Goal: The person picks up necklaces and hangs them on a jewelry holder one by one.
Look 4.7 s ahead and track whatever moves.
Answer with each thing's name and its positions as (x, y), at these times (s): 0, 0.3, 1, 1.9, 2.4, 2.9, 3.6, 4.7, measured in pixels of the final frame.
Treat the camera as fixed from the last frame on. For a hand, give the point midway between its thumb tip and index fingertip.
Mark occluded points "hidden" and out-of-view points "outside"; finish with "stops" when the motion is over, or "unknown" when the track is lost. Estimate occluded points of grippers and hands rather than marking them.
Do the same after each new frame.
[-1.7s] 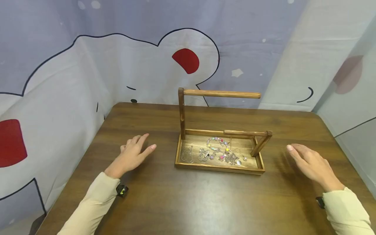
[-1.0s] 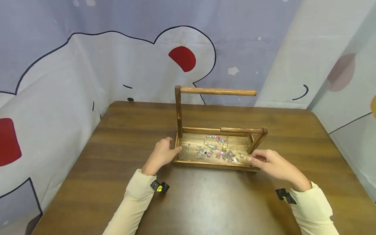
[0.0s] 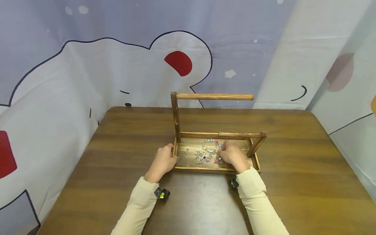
colorful beaded necklace: (212, 148) (212, 149) (210, 152) (209, 152) (211, 146) (211, 135) (217, 126) (246, 118)
right hand: (218, 151) (219, 155) (214, 150) (209, 145) (209, 134) (213, 120) (220, 106) (252, 97)

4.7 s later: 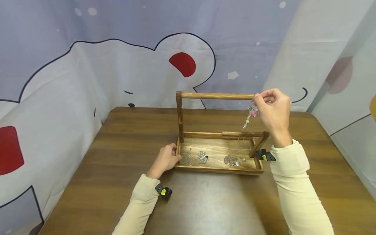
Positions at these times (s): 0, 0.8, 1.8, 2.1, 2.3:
colorful beaded necklace: (250, 117) (252, 114) (227, 114) (220, 114) (216, 115)
right hand: (256, 97) (259, 88) (232, 91) (222, 91) (213, 92)

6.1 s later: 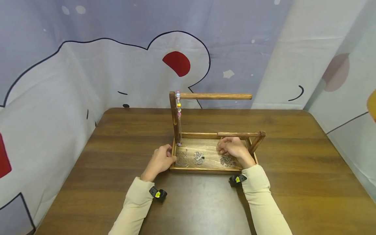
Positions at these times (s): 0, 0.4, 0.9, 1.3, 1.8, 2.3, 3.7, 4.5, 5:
thin gold necklace with small pendant: (220, 146) (222, 147) (220, 149) (218, 155) (216, 153) (208, 148) (225, 121) (256, 112) (248, 107)
right hand: (216, 144) (219, 144) (217, 145) (219, 152) (217, 148) (214, 138) (224, 105) (256, 96) (249, 90)

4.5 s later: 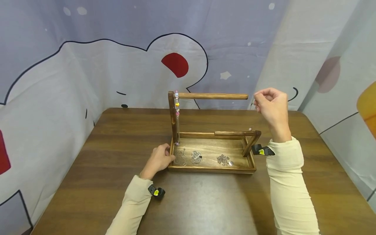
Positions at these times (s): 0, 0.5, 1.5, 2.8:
thin gold necklace with small pendant: (251, 112) (244, 107) (211, 111) (187, 115)
right hand: (252, 97) (245, 90) (213, 95) (184, 102)

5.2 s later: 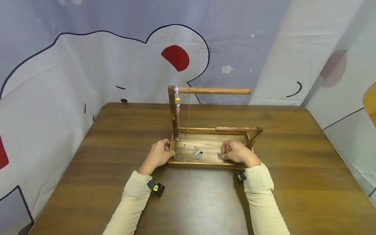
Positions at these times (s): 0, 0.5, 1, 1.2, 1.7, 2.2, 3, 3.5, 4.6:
chain necklace with metal charms: (222, 156) (223, 157) (223, 153) (221, 153) (221, 155) (219, 156) (216, 145) (215, 132) (233, 117)
right hand: (221, 154) (221, 153) (220, 146) (219, 145) (216, 149) (213, 148) (211, 126) (215, 109) (237, 90)

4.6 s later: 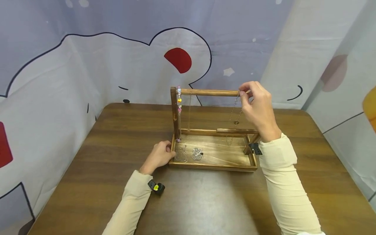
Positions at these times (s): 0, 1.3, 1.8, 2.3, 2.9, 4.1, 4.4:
chain necklace with metal charms: (234, 119) (232, 116) (221, 115) (204, 116) (199, 116) stops
right hand: (239, 92) (241, 87) (223, 89) (205, 91) (199, 92) (193, 153) (197, 157)

